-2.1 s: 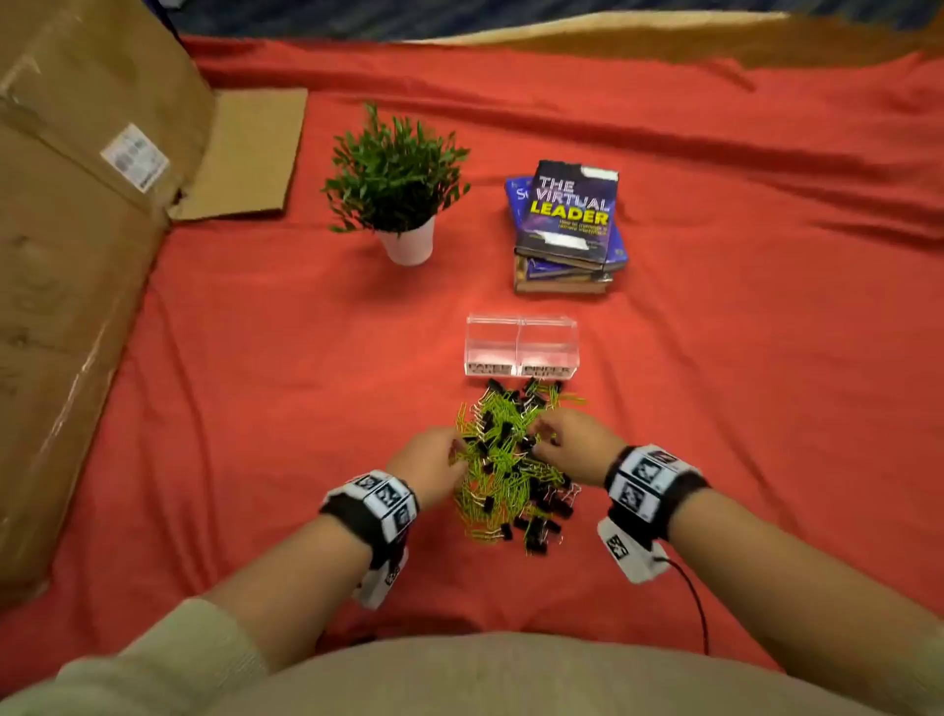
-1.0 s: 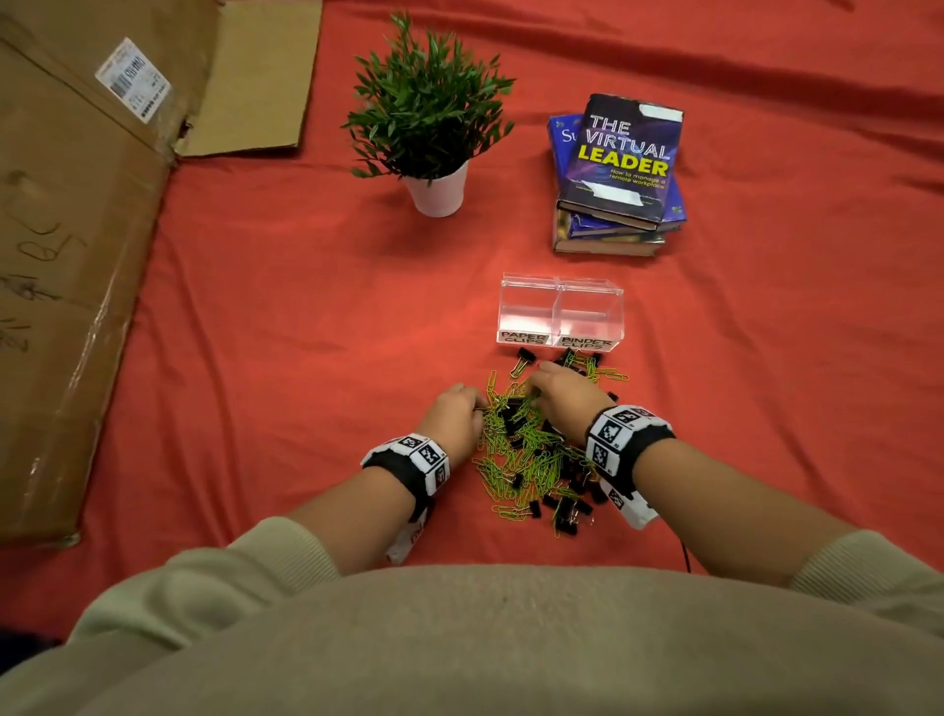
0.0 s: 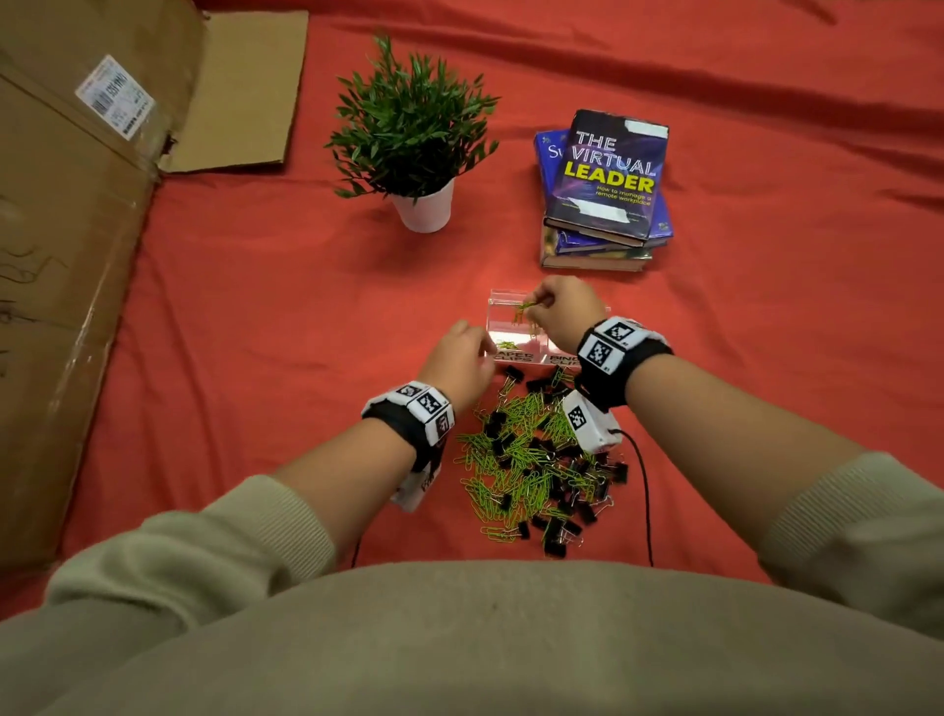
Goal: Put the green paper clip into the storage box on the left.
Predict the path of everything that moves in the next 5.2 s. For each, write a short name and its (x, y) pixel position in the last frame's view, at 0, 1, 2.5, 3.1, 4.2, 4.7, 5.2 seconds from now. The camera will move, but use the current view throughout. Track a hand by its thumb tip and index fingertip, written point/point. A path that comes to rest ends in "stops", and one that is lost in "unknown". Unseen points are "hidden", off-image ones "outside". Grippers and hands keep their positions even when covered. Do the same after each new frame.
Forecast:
green paper clips: (522, 312) (503, 334) (503, 334) (503, 334) hidden hidden hidden
left hand: (488, 355)/(494, 350) (505, 398)/(504, 400) (523, 400)/(522, 399) (497, 448)/(476, 385) (497, 440)/(489, 428) (488, 442)/(487, 433) (481, 425)/(481, 424)
right hand: (527, 309)/(528, 308) (561, 384)/(556, 382) (583, 411)/(587, 398) (516, 449)/(489, 418) (513, 340)/(504, 330) (545, 395)/(537, 377) (525, 419)/(509, 399)

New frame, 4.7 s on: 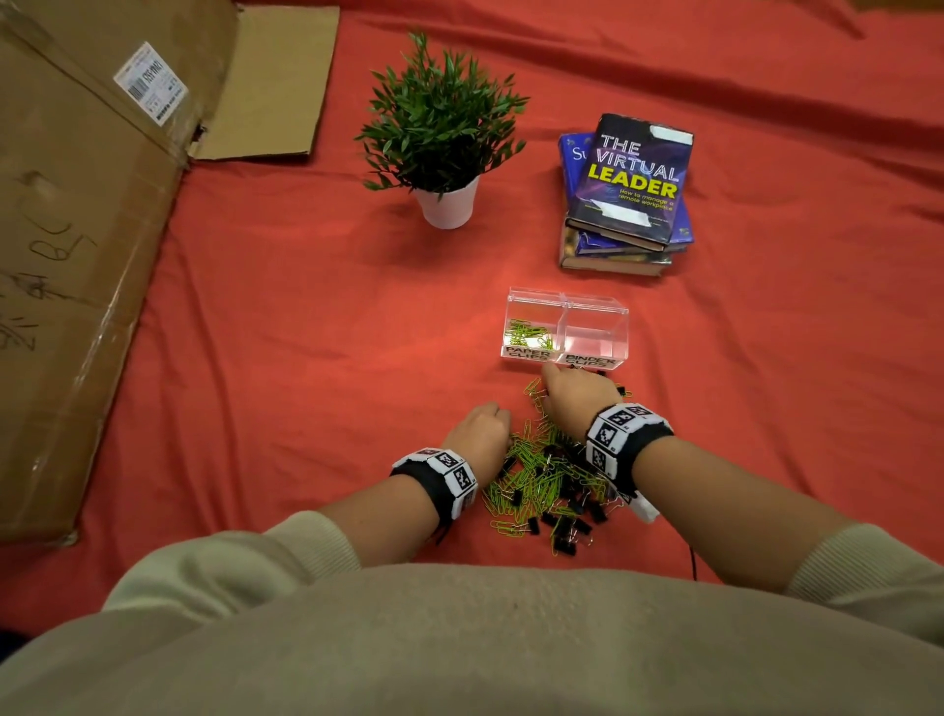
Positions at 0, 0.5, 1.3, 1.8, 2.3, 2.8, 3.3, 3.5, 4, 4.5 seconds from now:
green paper clips: hidden hidden (532, 424) (536, 307) hidden hidden hidden hidden hidden hidden
green paper clips: hidden hidden hidden hidden hidden (483, 454) (485, 420) (501, 384) hidden hidden
green paper clips: hidden hidden hidden hidden hidden hidden hidden hidden (549, 381) (523, 332)
left hand: (501, 437)/(501, 429) (495, 420)/(495, 419) (530, 304)/(527, 304) (488, 405)/(503, 399) (485, 464)/(494, 432) (483, 456)/(472, 450) (478, 424)/(476, 419) (497, 390)/(493, 389) (522, 335)/(522, 327) (490, 456)/(488, 442)
right hand: (560, 393)/(553, 375) (538, 416)/(524, 396) (538, 431)/(531, 429) (536, 320)/(539, 311) (512, 438)/(505, 432) (555, 441)/(549, 437) (511, 489)/(511, 452) (529, 478)/(525, 465) (546, 389)/(550, 389) (528, 363)/(524, 348)

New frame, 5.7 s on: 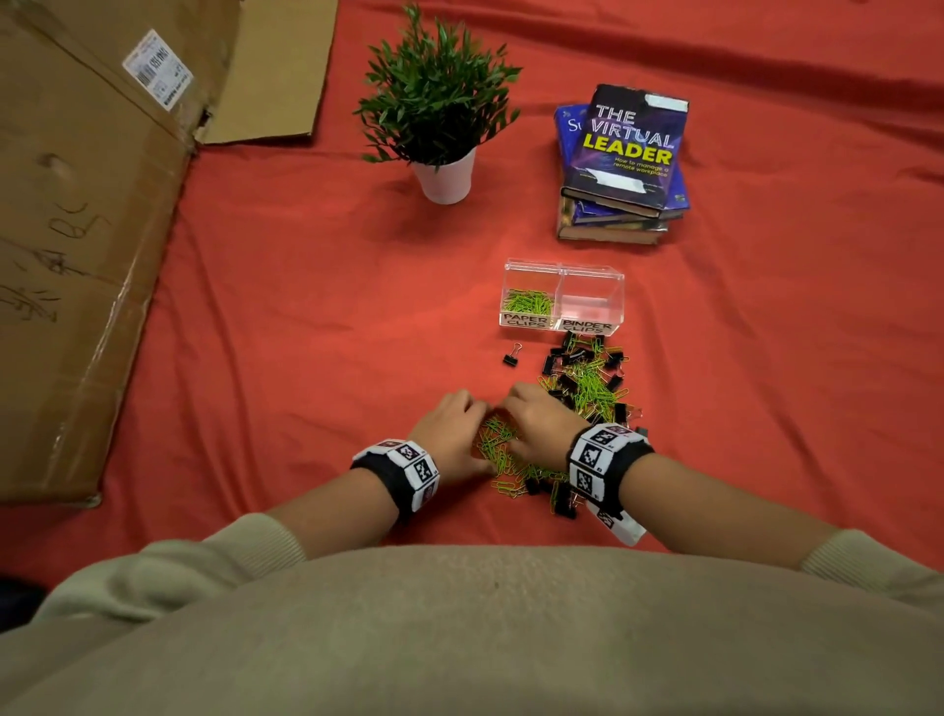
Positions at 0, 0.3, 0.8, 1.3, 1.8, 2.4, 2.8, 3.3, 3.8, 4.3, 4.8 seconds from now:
green paper clips: (496, 434) (488, 435) (505, 421) (527, 284) hidden hidden hidden hidden hidden hidden hidden
left hand: (497, 469)/(488, 409) (482, 440)/(476, 422) (470, 423)/(471, 415) (470, 410)/(476, 404) (512, 299)/(522, 285) (468, 417)/(478, 399) (462, 446)/(473, 426) (483, 438)/(483, 420) (479, 428)/(487, 422) (478, 430)/(488, 422) (507, 334)/(517, 333)
right hand: (510, 439)/(501, 406) (502, 443)/(495, 419) (510, 419)/(517, 415) (535, 287)/(546, 294) (552, 382)/(554, 376) (540, 408)/(541, 402) (511, 436)/(513, 411) (505, 454)/(509, 432) (522, 388)/(522, 391) (527, 295)/(530, 284) (556, 425)/(544, 407)

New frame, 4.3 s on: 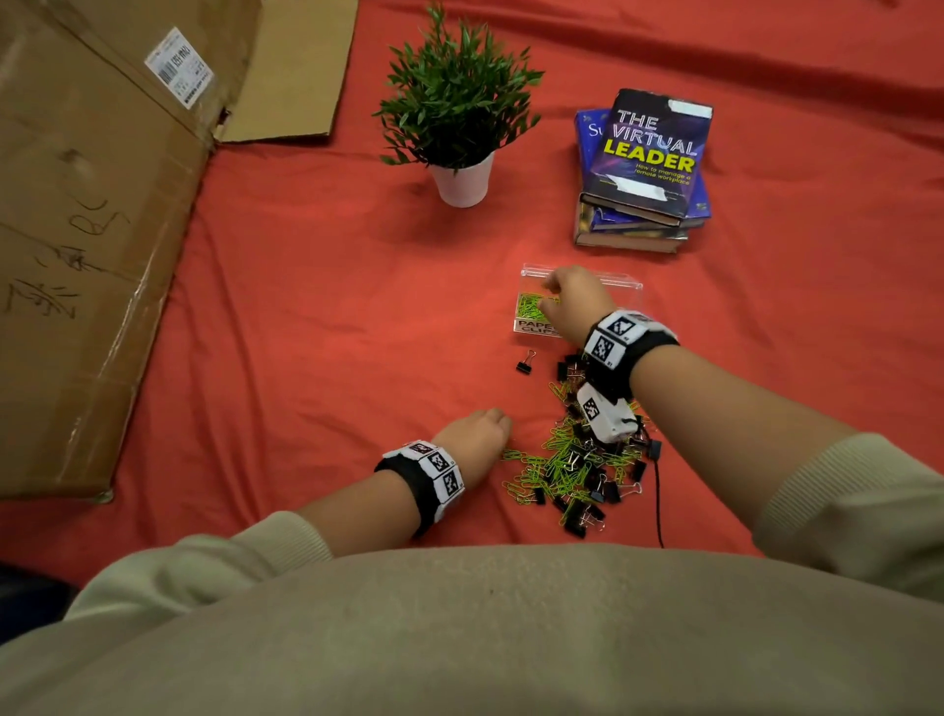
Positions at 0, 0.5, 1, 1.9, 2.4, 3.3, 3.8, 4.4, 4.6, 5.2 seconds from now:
green paper clips: hidden hidden hidden (598, 416) (598, 415) (598, 414) (555, 433) (565, 431) (568, 431) (596, 435)
left hand: (489, 438)/(499, 430) (522, 342)/(531, 341) (547, 311)/(559, 302) (490, 425)/(500, 417) (517, 460)/(510, 439) (496, 424)/(506, 425) (520, 456)/(504, 447) (513, 458)/(505, 453) (510, 445)/(507, 441) (543, 446)/(531, 444)
right hand: (543, 303)/(546, 292) (568, 435)/(557, 416) (576, 436)/(568, 427) (589, 404)/(574, 404) (567, 439)/(574, 423) (598, 400)/(578, 403) (556, 447)/(548, 434) (564, 451)/(567, 454) (567, 437)/(570, 437) (579, 406)/(576, 424)

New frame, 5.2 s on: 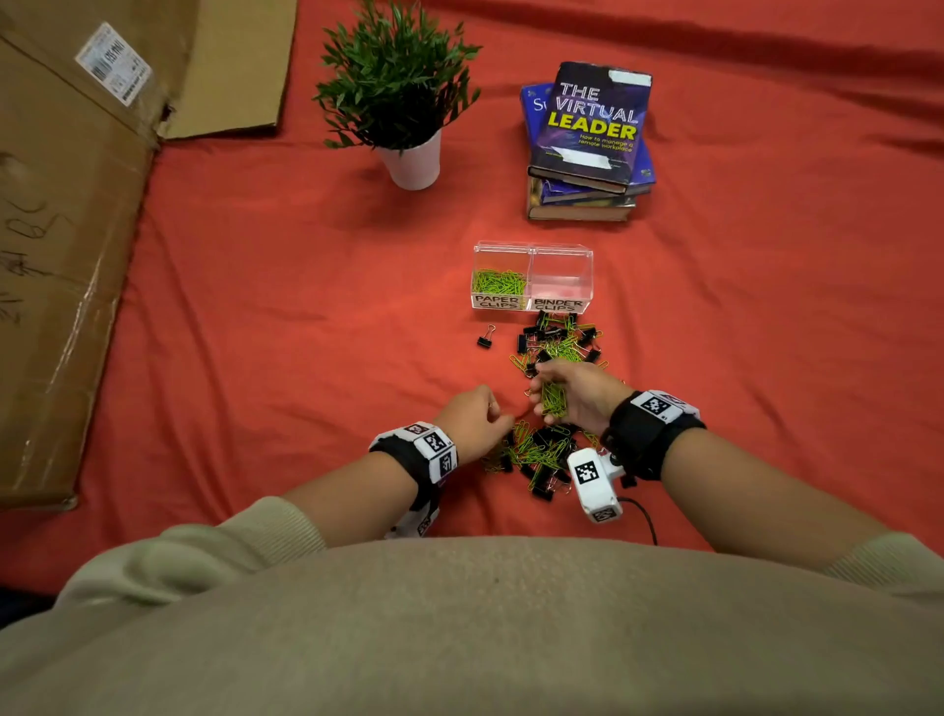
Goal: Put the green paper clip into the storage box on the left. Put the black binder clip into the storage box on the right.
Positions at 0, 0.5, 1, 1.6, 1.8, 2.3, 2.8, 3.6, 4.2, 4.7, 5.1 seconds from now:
green paper clips: (553, 399) hidden hidden (544, 291) (513, 245) hidden hidden hidden hidden hidden hidden
green paper clips: hidden hidden hidden hidden hidden hidden hidden hidden (524, 353) (512, 323) (505, 268)
green paper clips: hidden hidden hidden hidden hidden hidden hidden hidden (485, 425) (465, 385) (477, 334)
left hand: (506, 415)/(494, 414) (498, 429)/(487, 420) (485, 333)/(479, 345) (497, 274)/(501, 269) (466, 306)/(472, 302) (462, 424)/(459, 420) (463, 417)/(474, 413) (490, 445)/(489, 427) (483, 433)/(480, 425) (466, 388)/(459, 387) (477, 338)/(473, 336)
right hand: (535, 372)/(533, 389) (525, 432)/(518, 416) (523, 415)/(528, 419) (531, 277)/(529, 291) (500, 253)/(508, 262) (506, 291)/(494, 280) (536, 397)/(535, 394) (531, 451)/(526, 442) (526, 364)/(526, 361) (516, 331)/(518, 331) (514, 270)/(502, 265)

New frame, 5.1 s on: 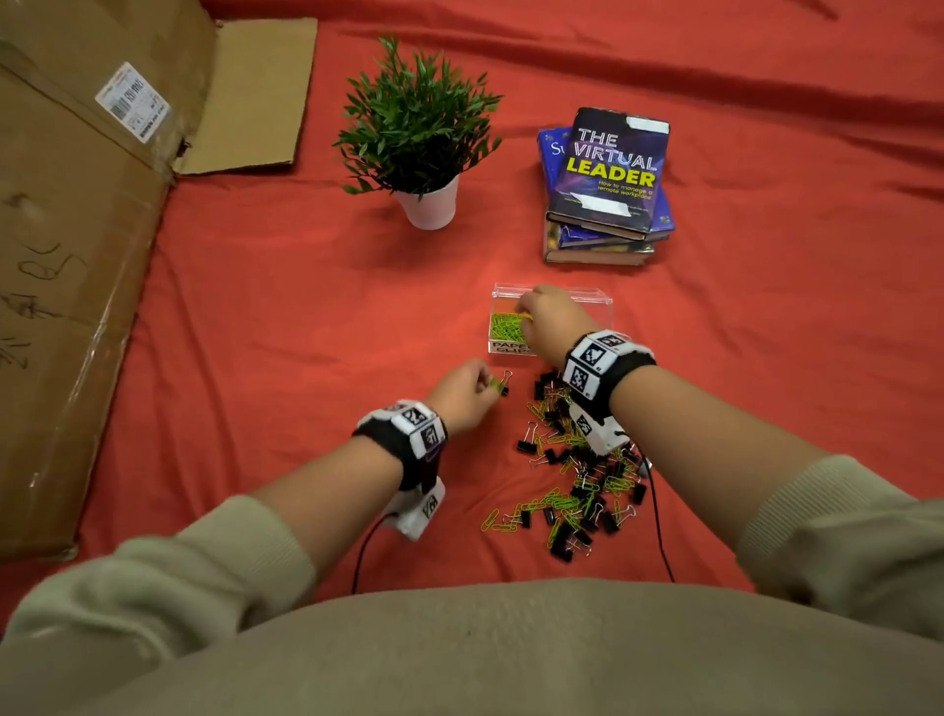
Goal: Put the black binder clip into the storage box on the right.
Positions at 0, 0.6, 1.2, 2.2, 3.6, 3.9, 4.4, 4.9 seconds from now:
green paper clips: hidden hidden hidden hidden (581, 448) (585, 469) (586, 455) (588, 442)
left hand: (495, 388)/(492, 386) (521, 338)/(521, 322) (512, 526)/(509, 501) (489, 509)/(487, 497) (518, 500)/(525, 487) (518, 517)/(520, 498) (505, 470)/(515, 469) (536, 499)/(531, 485)
right hand: (534, 320)/(520, 313) (541, 435)/(535, 417) (536, 507)/(540, 500) (542, 501)/(546, 500) (571, 457)/(563, 445) (558, 450)/(561, 462) (544, 499)/(548, 493) (589, 445)/(583, 440)

